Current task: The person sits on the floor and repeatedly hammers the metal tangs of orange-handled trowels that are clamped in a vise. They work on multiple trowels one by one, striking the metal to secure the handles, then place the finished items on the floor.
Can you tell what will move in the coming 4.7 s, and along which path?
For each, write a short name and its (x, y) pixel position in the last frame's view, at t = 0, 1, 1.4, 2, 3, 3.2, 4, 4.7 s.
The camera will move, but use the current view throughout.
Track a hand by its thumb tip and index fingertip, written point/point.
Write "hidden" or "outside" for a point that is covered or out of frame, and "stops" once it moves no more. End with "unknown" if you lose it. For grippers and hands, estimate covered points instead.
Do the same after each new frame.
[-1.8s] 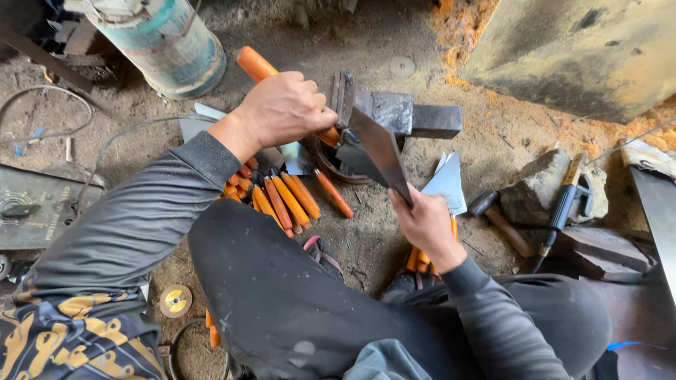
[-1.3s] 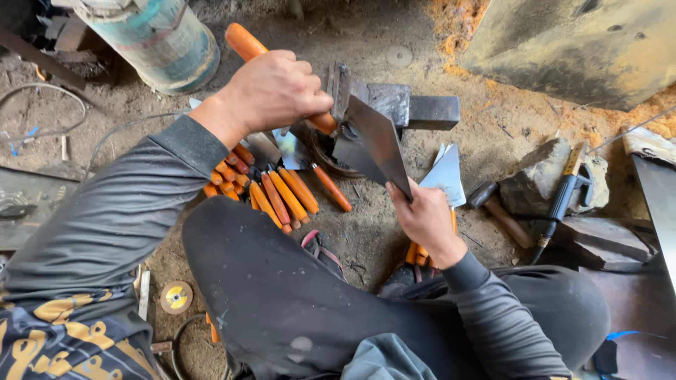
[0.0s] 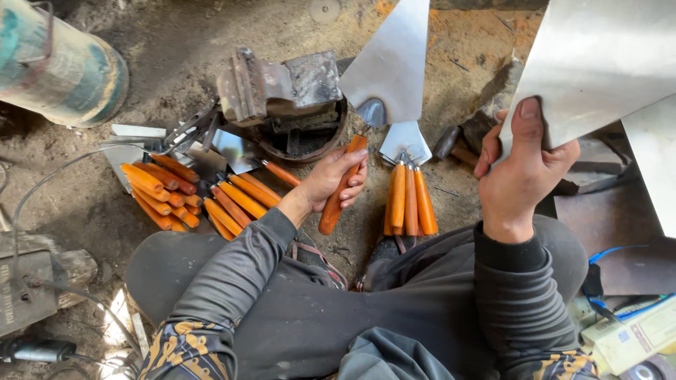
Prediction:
flat steel blade plate: (597, 63) (545, 77) (508, 94) (458, 62) (300, 106) (272, 127) (270, 126) (282, 119)
trowel with reddish-orange handle: (364, 127) (404, 156) (406, 169) stops
pointed trowel with reddish-orange handle: (265, 164) (265, 164) (258, 165) (319, 206) (233, 133) (240, 137) stops
left hand: (363, 150)/(361, 165) (407, 171)/(399, 176) (276, 166)/(269, 174) (326, 223)/(325, 226) (267, 155)/(262, 160) (271, 156)/(265, 157) (272, 156)/(267, 159) (270, 159)/(265, 163)
right hand: (535, 105)/(512, 118) (542, 98)/(514, 116) (503, 110)/(488, 123) (401, 148)/(394, 159) (293, 170)/(303, 173) (295, 168)/(304, 169) (295, 170)/(302, 165) (291, 172)/(300, 165)

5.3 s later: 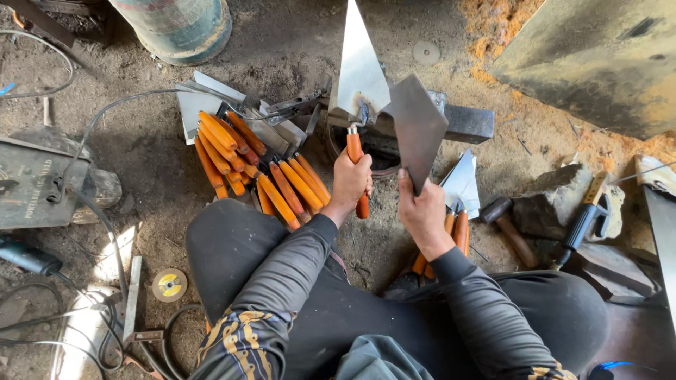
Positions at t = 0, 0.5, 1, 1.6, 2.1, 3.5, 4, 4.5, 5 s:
flat steel blade plate: (418, 127) (407, 127) (399, 128) (476, 125) (404, 176) outside (656, 164) (564, 144) (591, 118)
pointed trowel with reddish-orange handle: (353, 130) (351, 132) (354, 140) (371, 177) (393, 207) (501, 204) (471, 212) stops
trowel with red-brown handle: hidden hidden hidden hidden hidden hidden hidden (281, 166) (366, 200)
left hand: (370, 158)/(364, 161) (369, 157)/(363, 160) (368, 158)/(361, 160) (333, 159)/(330, 149) (324, 144)/(327, 142) (488, 228)/(487, 211) (375, 177)/(369, 176) (297, 162)/(280, 162) (380, 206)/(376, 209)
right hand: (397, 173)/(401, 175) (394, 173)/(398, 179) (396, 174)/(399, 181) (446, 193)/(443, 190) (419, 219)/(423, 218) outside (647, 229)/(617, 233) (571, 171)/(545, 184) (544, 161)/(528, 184)

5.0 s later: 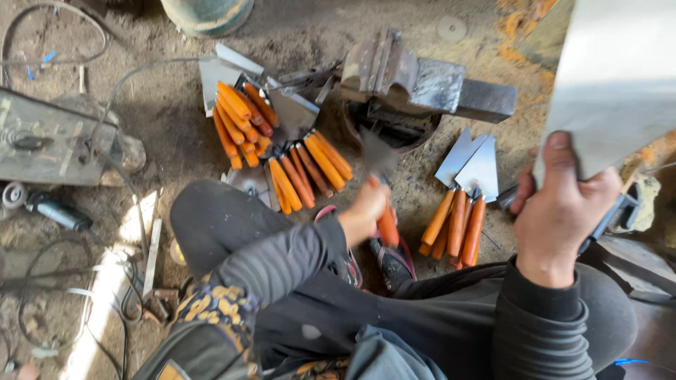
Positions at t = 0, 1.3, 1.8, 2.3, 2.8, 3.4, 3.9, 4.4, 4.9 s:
flat steel blade plate: (618, 84) (457, 121) (471, 112) (445, 114) (429, 121) (459, 120) (425, 161) (435, 147) outside
trowel with red-brown handle: (375, 179) (324, 104) (321, 106) (333, 118) (339, 140) (326, 154) (310, 169) (325, 182) (487, 162)
left hand: (388, 186)/(385, 189) (384, 127)/(377, 131) (385, 124)/(378, 128) (388, 125)/(381, 129) (387, 130)/(379, 130) (327, 128)/(321, 124) (312, 118)/(309, 118) (326, 109)/(316, 111) (451, 169)/(451, 149)
right hand: (562, 132)/(543, 158) (418, 162)/(417, 169) (419, 164)/(417, 178) (420, 168)/(418, 176) (418, 174)/(418, 187) (436, 185)/(434, 197) (416, 198)/(417, 196) (412, 196)/(414, 197) outside

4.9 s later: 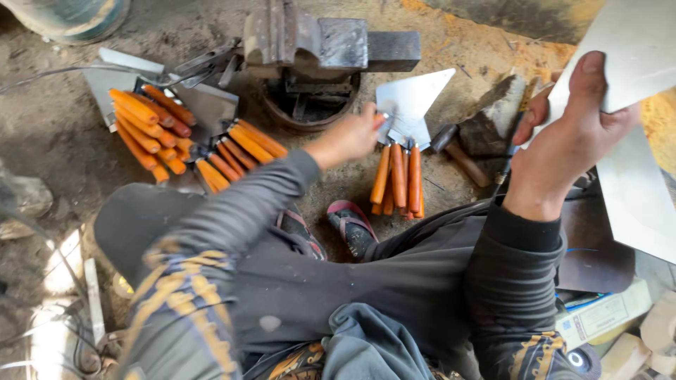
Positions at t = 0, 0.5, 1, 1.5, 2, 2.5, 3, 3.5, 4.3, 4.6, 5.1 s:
flat steel blade plate: (623, 53) (561, 19) (523, 18) outside (436, 71) (308, 115) (318, 114) (348, 110) (367, 113) (336, 108) (372, 104)
trowel with red-brown handle: (380, 118) (408, 122) (397, 130) (397, 130) hidden hidden hidden hidden hidden hidden hidden
trowel with yellow-orange handle: hidden hidden (233, 121) (295, 140) (286, 122) (261, 112) (262, 108) (262, 111) stops
left hand: (375, 131)/(371, 111) (413, 146)/(407, 124) (253, 124)/(237, 141) (312, 148)/(310, 149) (316, 142)/(308, 146) (295, 136)/(284, 134) (292, 134)/(283, 131) (291, 136)/(283, 132) (290, 138)/(281, 129) (292, 140)/(282, 131) (292, 142)/(282, 138)
right hand: (593, 56)/(561, 85) (546, 40)/(527, 67) (520, 35)/(506, 52) (452, 46)/(442, 77) (377, 151)/(374, 157) (327, 170)/(332, 170) (328, 169)/(331, 172) (329, 169)/(337, 174) stops

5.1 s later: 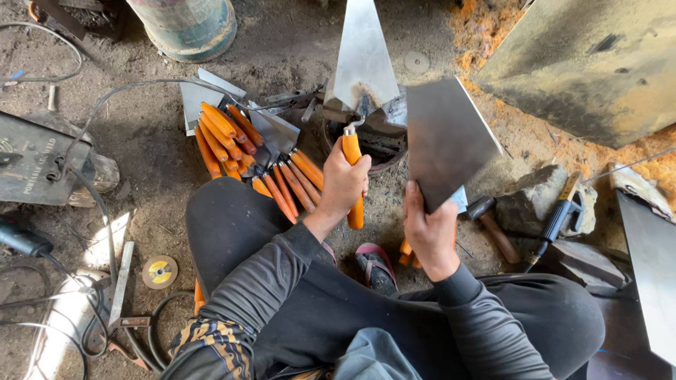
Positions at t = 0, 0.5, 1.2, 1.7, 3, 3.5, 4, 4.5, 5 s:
flat steel blade plate: (448, 137) (398, 141) (425, 135) (393, 151) outside (580, 160) (568, 170) (535, 109) (546, 94)
trowel with yellow-orange handle: (350, 132) (343, 137) (355, 133) (336, 136) (449, 179) (432, 183) stops
trowel with orange handle: hidden hidden hidden hidden hidden hidden hidden (275, 157) (388, 205)
left hand: (369, 158)/(361, 153) (364, 158)/(354, 159) (361, 151)/(349, 146) (313, 122)/(309, 123) (451, 196)/(442, 175) (446, 202)/(428, 180) (342, 168)/(337, 172) (286, 157)/(276, 161) (392, 217)/(390, 215)
right hand: (402, 182)/(399, 194) (395, 184)/(397, 183) (404, 181)/(403, 183) (405, 193)/(408, 192) (639, 140)/(621, 157) (598, 149)/(572, 156) (582, 152)/(562, 166) (546, 107)/(518, 126) (474, 148)/(462, 161)

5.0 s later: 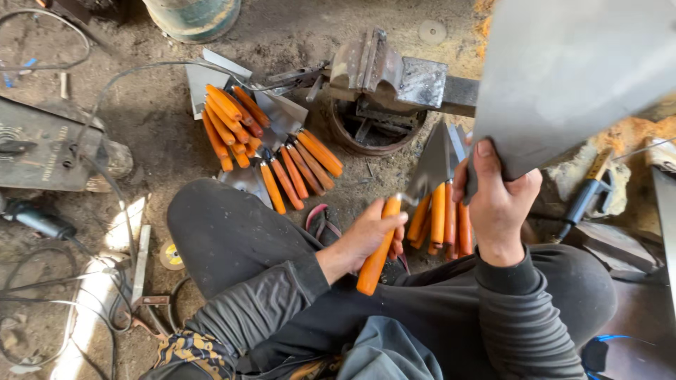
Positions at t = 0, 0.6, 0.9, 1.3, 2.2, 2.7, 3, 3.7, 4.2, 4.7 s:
flat steel blade plate: (570, 79) (413, 136) (394, 126) (416, 122) (440, 136) (429, 141) (433, 144) (395, 135) (393, 125) (432, 154)
trowel with orange handle: (396, 199) (354, 125) (349, 126) (349, 128) (344, 127) (339, 123) (341, 127) (339, 133) (349, 132) (334, 121)
left hand: (400, 213)/(398, 210) (374, 141)/(365, 136) (370, 142)/(364, 135) (367, 141)/(361, 134) (362, 143)/(355, 136) (359, 143)/(354, 128) (362, 143)/(355, 135) (360, 147)/(353, 131) (362, 151)/(353, 143) (315, 125)/(312, 118)
right hand: (486, 143)/(472, 156) (408, 179)/(408, 180) (401, 180)/(404, 186) (401, 179)/(402, 188) (401, 183)/(402, 191) (397, 187)/(396, 190) (397, 185)/(397, 188) (395, 187)/(395, 193) (397, 178)/(398, 190) (416, 185)/(415, 180)

